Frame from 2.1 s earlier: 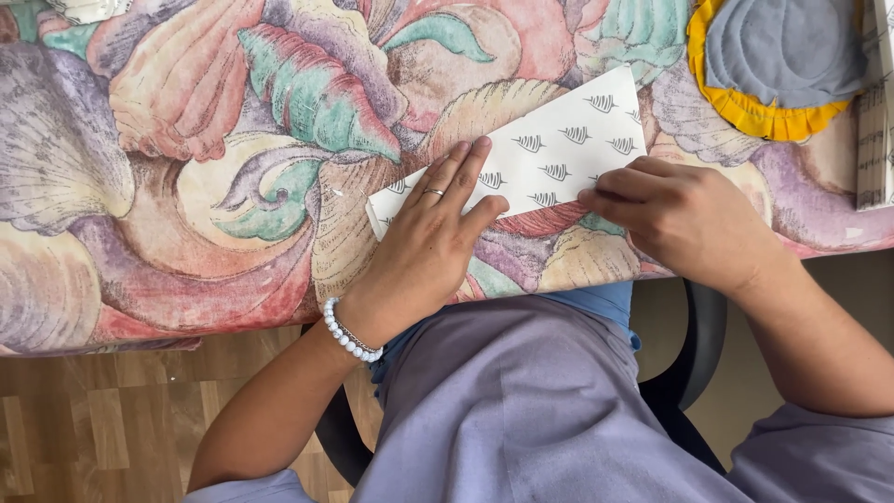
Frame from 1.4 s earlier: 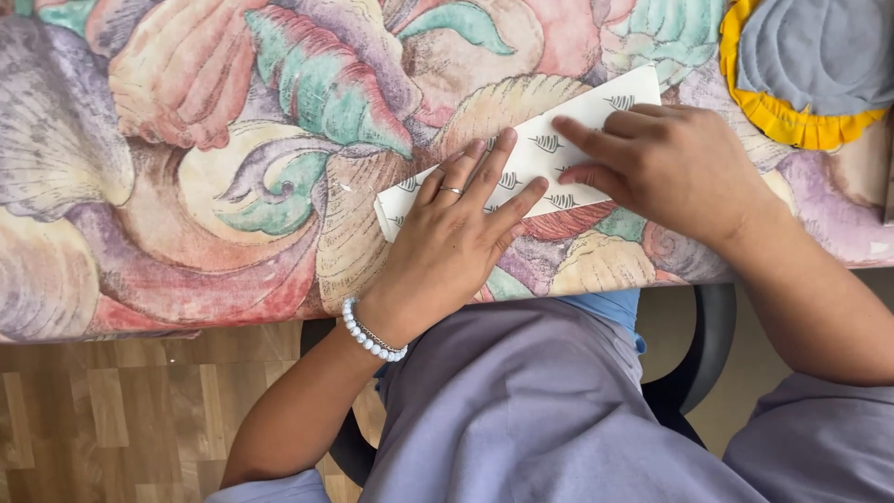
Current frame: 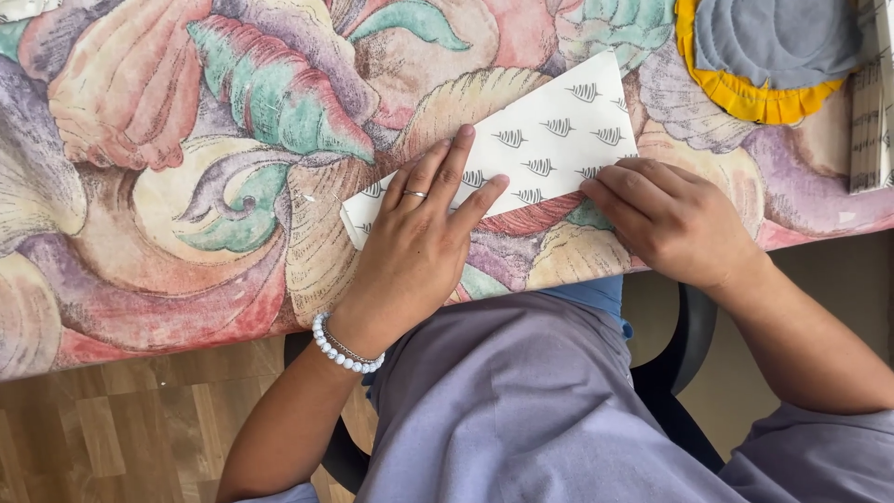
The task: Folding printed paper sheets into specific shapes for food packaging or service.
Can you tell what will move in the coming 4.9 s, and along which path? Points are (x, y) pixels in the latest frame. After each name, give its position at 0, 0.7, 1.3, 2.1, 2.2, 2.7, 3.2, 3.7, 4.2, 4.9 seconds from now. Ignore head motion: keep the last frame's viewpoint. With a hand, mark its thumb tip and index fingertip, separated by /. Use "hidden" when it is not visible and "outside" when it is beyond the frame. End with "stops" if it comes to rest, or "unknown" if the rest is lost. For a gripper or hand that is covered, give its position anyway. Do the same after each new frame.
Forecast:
folded leaf-print paper wrapper: (520, 151) (506, 158) (516, 155) (560, 145) (592, 142) outside stops
left hand: (455, 218)/(504, 175) (461, 225)/(500, 180) (407, 234)/(415, 176) (476, 133)/(464, 131) (482, 105)/(480, 101) outside outside outside outside outside
right hand: (603, 194)/(589, 181) (499, 165)/(490, 118) (595, 80)/(603, 58) (557, 106)/(569, 109) (644, 88)/(643, 100) outside outside outside outside outside

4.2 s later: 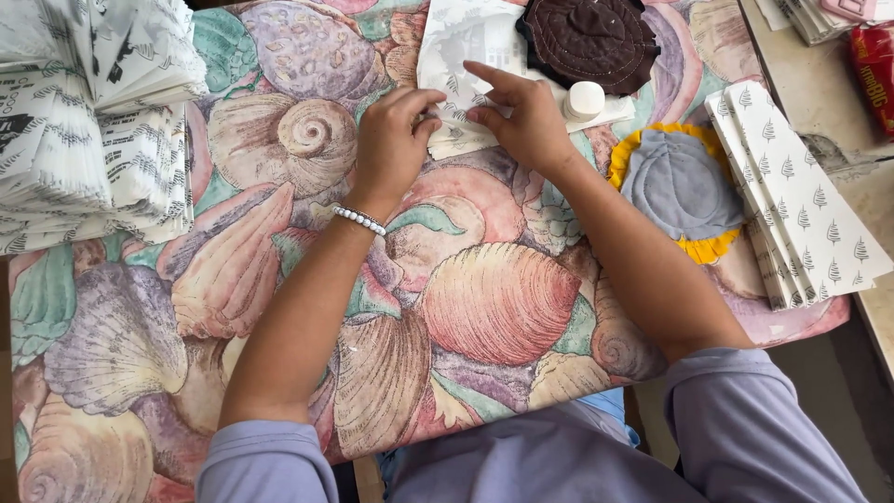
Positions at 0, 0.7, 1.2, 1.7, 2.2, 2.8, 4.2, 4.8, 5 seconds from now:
white paper sheet with logo and leaf print: (475, 67) (468, 68) (466, 68) (475, 84) (393, 88) (354, 174) (435, 233) (434, 179) (463, 219)
left hand: (443, 124)/(442, 92) (450, 123)/(453, 124) (441, 86)/(414, 70) (455, 75)/(452, 71) (342, 110)/(333, 82) (310, 216)/(297, 208) (375, 201)/(365, 176) (404, 210)/(383, 186) (423, 236)/(406, 219)
right hand: (468, 111)/(467, 63) (471, 106)/(490, 28) (482, 86)/(507, 14) (500, 84)/(524, 29) (520, 62)/outside (488, 160)/(502, 84) (512, 231)/(486, 169) (554, 181)/(583, 99) (573, 211)/(597, 136)

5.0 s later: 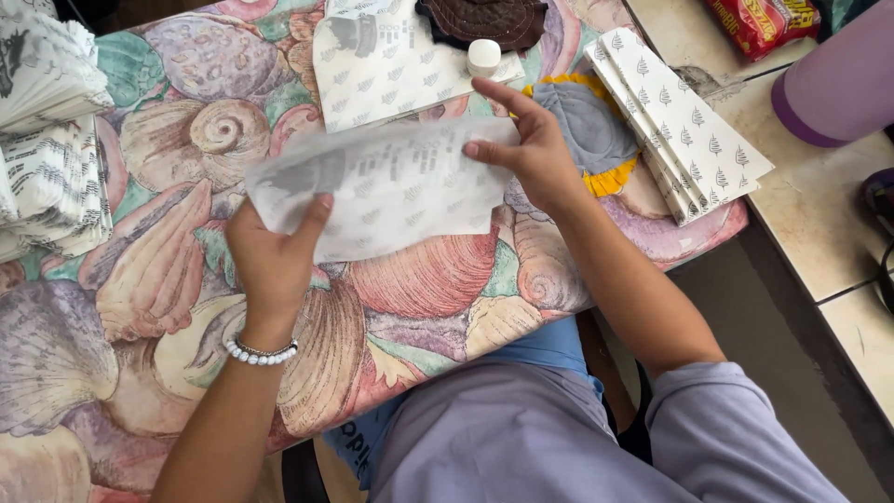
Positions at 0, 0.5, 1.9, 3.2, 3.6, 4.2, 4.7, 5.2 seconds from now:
white paper sheet with logo and leaf print: (380, 189) (394, 212) (424, 244) (416, 247) (426, 247) (402, 261) (420, 304) (414, 275)
left hand: (327, 197)/(308, 183) (336, 254)/(335, 265) (328, 282)/(335, 274) (317, 285)/(328, 270) (319, 285)/(331, 277) (325, 290)/(340, 282) (317, 295)/(267, 248) (337, 221)/(344, 219)
right hand: (465, 154)/(474, 83) (496, 196)/(525, 120) (519, 226)/(582, 145) (516, 222)/(547, 163) (525, 225)/(556, 169) (464, 235)/(465, 219) (406, 215)/(408, 218) (377, 202)/(377, 199)

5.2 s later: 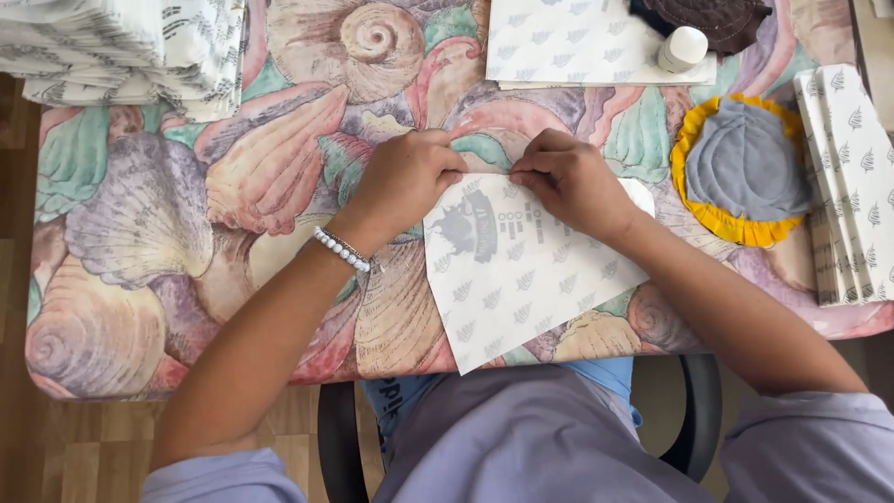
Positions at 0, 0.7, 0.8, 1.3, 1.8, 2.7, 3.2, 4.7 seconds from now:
white paper sheet with logo and leaf print: (520, 258) (520, 254) (520, 257) (519, 260) (523, 260) (538, 262) stops
left hand: (457, 175)/(464, 175) (436, 173)/(441, 181) (436, 174)/(439, 181) (432, 178)/(443, 184) (425, 184)/(429, 189) (460, 222)/(480, 181) (458, 221)/(480, 179) (459, 224)/(502, 182)
right hand: (513, 171)/(513, 168) (531, 180)/(509, 174) (530, 178)/(501, 173) (527, 186)/(493, 184) (530, 185)/(486, 187) (595, 175)/(561, 178) (617, 185)/(590, 184) (618, 198)/(564, 185)

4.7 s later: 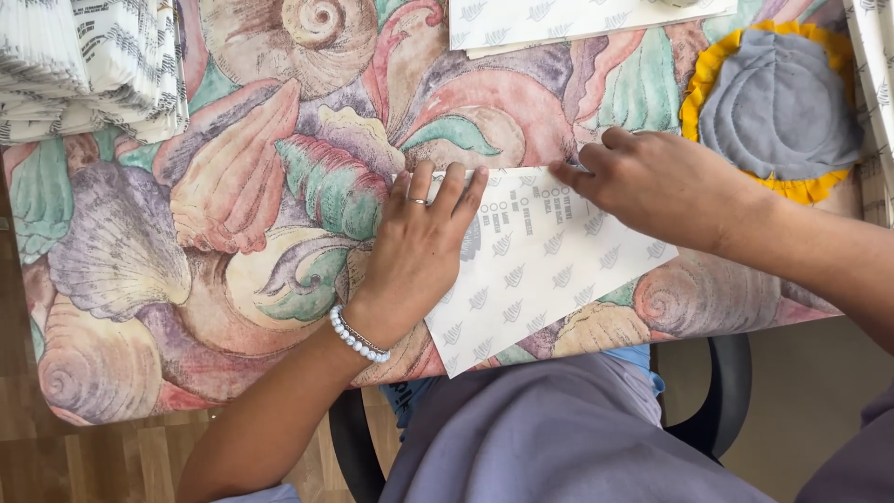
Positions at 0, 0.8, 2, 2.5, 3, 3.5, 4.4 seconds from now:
left hand: (440, 220)/(482, 169) (445, 216)/(497, 164) (463, 215)/(479, 174) (465, 220)/(475, 179) (458, 215)/(467, 174) (467, 216)/(481, 175) (478, 210)/(481, 175)
right hand: (620, 170)/(556, 161) (649, 168)/(588, 156) (576, 185)/(573, 185) (617, 181)/(613, 183) (567, 193)/(563, 189) (516, 195)/(511, 190) (632, 192)/(619, 183)

